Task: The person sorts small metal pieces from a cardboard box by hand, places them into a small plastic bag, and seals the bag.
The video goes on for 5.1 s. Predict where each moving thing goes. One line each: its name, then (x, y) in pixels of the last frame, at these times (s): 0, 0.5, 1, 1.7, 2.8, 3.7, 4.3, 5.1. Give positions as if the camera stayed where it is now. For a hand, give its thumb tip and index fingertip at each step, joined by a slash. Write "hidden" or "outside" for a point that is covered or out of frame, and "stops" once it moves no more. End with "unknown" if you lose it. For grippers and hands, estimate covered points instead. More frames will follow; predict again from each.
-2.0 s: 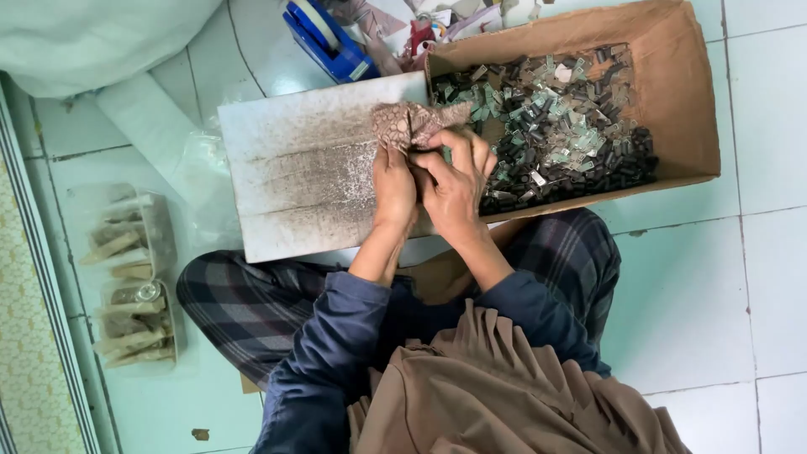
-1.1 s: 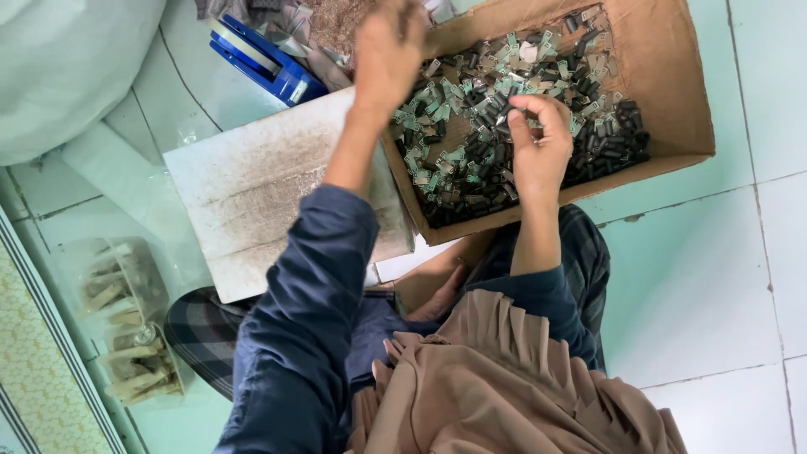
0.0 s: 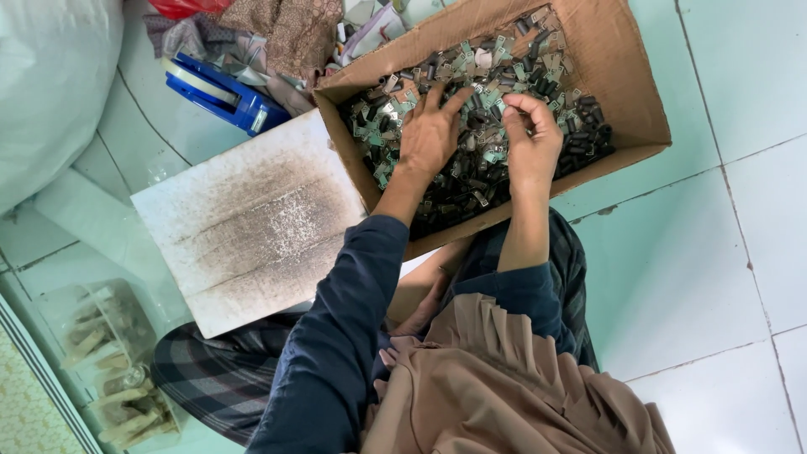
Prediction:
handful of small metal pieces: hidden hidden (441, 143) (418, 134) (423, 133) (421, 134) (419, 132) (416, 129)
left hand: (451, 120)/(471, 87) (459, 139)/(487, 101) (434, 132)/(434, 121) (401, 129)/(412, 105) (395, 122)/(417, 103) (387, 115)/(421, 99) (380, 116)/(417, 97) (372, 113)/(415, 96)
right hand: (509, 110)/(506, 100) (512, 106)/(508, 96) (467, 111)/(460, 102) (433, 134)/(432, 121) (438, 122)/(435, 106) (448, 113)/(440, 102) (452, 123)/(436, 113) (439, 124)/(433, 103)

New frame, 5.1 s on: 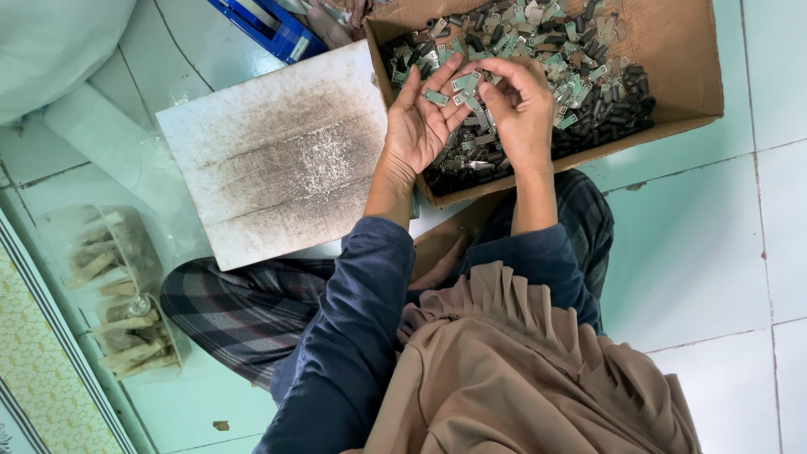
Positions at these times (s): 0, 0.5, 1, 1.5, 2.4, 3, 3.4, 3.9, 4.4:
handful of small metal pieces: (455, 92) (378, 118) (250, 151) (247, 146) (241, 138) stops
handful of small metal pieces: hidden hidden hidden hidden hidden hidden (440, 93) (452, 91) (451, 75)
left hand: (414, 68)/(460, 56) (316, 116)/(366, 83) (177, 169)/(215, 123) (198, 133)/(232, 90) (437, 91)/(435, 74) (430, 82)/(429, 66) (417, 60)/(446, 58) (439, 66)/(451, 68) (436, 67)/(448, 51)
right hand: (483, 88)/(483, 64) (389, 122)/(381, 100) (262, 150)/(246, 134) (312, 123)/(294, 110) (465, 100)/(455, 62) (455, 97)/(445, 83) (447, 90)/(439, 77) (460, 70)/(454, 54) (482, 58)/(476, 42)

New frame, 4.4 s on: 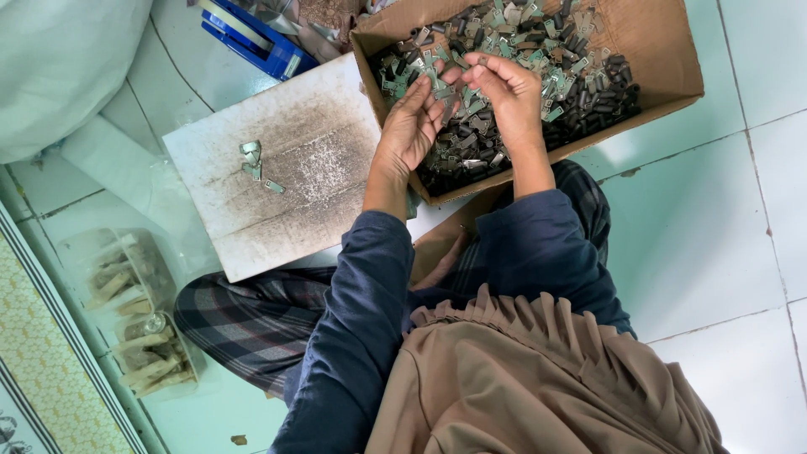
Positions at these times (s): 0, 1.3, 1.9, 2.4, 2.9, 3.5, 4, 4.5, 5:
handful of small metal pieces: (445, 88) (433, 76) (427, 85) (393, 127) (270, 190) (250, 188) hidden hidden hidden
left hand: (430, 82)/(441, 67) (413, 75)/(429, 57) (396, 79)/(428, 64) (359, 127)/(388, 105) (223, 185)/(242, 160) (325, 113)/(359, 82) (425, 83)/(426, 84) (416, 79)/(416, 83) (413, 75)/(423, 80)
right hand: (473, 71)/(466, 56) (456, 116)/(460, 103) (462, 102)/(461, 92) (441, 112)/(440, 109) (297, 162)/(291, 154) (408, 91)/(393, 82) (460, 111)/(442, 68) (451, 124)/(449, 107) (443, 112)/(440, 91)

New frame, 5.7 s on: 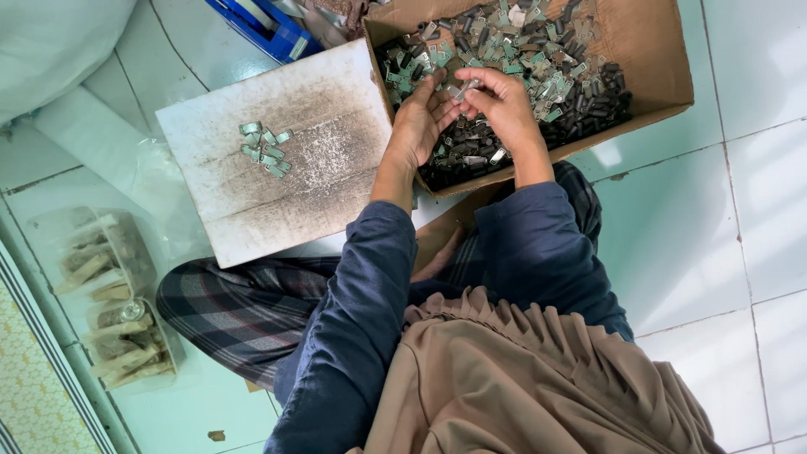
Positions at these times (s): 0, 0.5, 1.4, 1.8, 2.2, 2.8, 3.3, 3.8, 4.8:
handful of small metal pieces: (456, 92) (456, 89) (442, 78) (438, 85) (391, 111) (260, 149) (263, 147) hidden hidden
left hand: (430, 75)/(446, 71) (427, 72)/(450, 67) (402, 64)/(434, 51) (396, 71)/(433, 59) (332, 114)/(370, 89) (202, 157)/(232, 121) (411, 75)/(442, 64) (418, 74)/(428, 78) (407, 72)/(415, 71)
right hand: (465, 96)/(456, 75) (478, 76)/(470, 56) (453, 104)/(454, 90) (471, 80)/(471, 81) (403, 110)/(403, 110) (313, 124)/(309, 113) (485, 72)/(474, 65) (457, 115)/(458, 82) (452, 120)/(449, 108)

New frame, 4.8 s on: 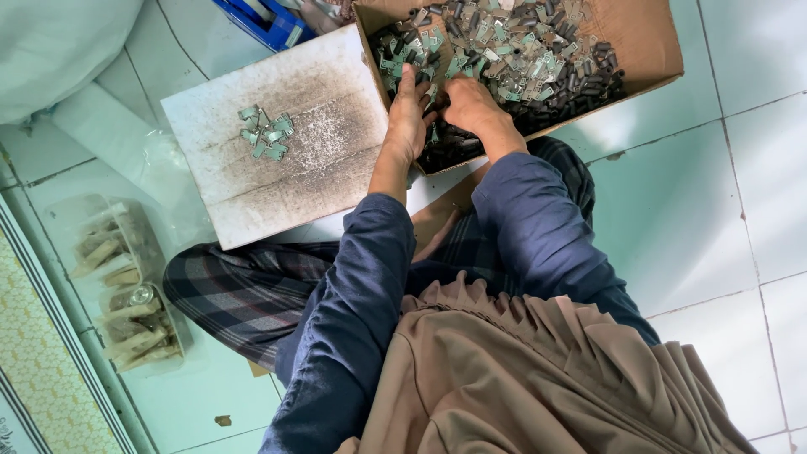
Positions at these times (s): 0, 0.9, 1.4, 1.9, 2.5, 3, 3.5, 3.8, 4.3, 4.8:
handful of small metal pieces: (435, 98) (453, 84) (451, 88) (458, 83) (290, 135) (296, 137) hidden hidden hidden hidden
left hand: (404, 66)/(413, 67) (420, 68)/(447, 69) (416, 68)/(448, 69) (412, 71)/(448, 68) (262, 135)/(288, 114) (340, 101)/(350, 80) (461, 111)/(456, 88) (455, 104)/(449, 84) (444, 118)/(443, 86) (183, 199)/(166, 177)
right hand: (450, 112)/(447, 101) (464, 66)/(454, 50) (472, 77)/(463, 46) (473, 87)/(463, 50) (324, 134)/(291, 112) (421, 75)/(406, 57) (455, 91)/(465, 94) (447, 82)/(457, 87) (460, 76)/(472, 89) (289, 126)/(277, 117)

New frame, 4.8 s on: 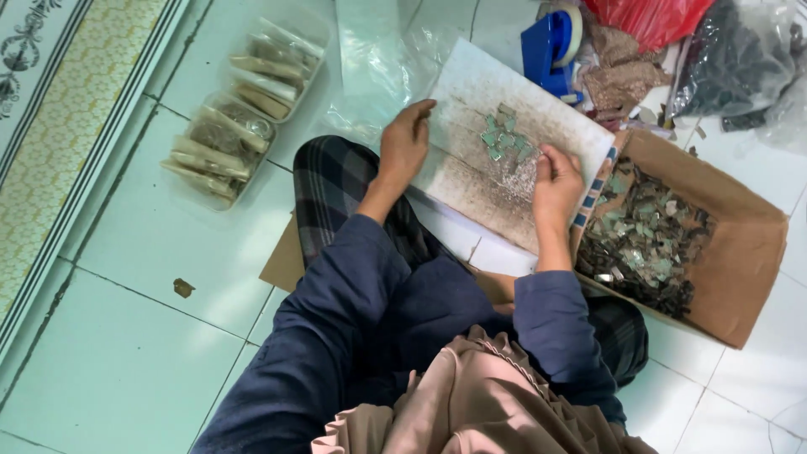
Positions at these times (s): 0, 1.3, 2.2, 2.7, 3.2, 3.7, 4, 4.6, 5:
small clear plastic bag: hidden (375, 39) (374, 15) (394, 17) (487, 99) (455, 165) (457, 171) (472, 195) (481, 159)
left hand: (424, 122)/(435, 100) (427, 88)/(429, 74) (370, 60)/(370, 54) (360, 20)/outside (438, 101)/(439, 68) (404, 79)/(399, 54) (429, 153)/(421, 123) (458, 212)/(476, 196) (468, 166)/(484, 155)
right hand: (542, 159)/(543, 147) (467, 158)/(460, 146) (466, 162)/(461, 151) (465, 168)/(461, 151) (469, 176)/(501, 133) (477, 225)/(490, 188) (478, 213)/(498, 183) (473, 208)/(497, 183) (535, 165)/(547, 162)

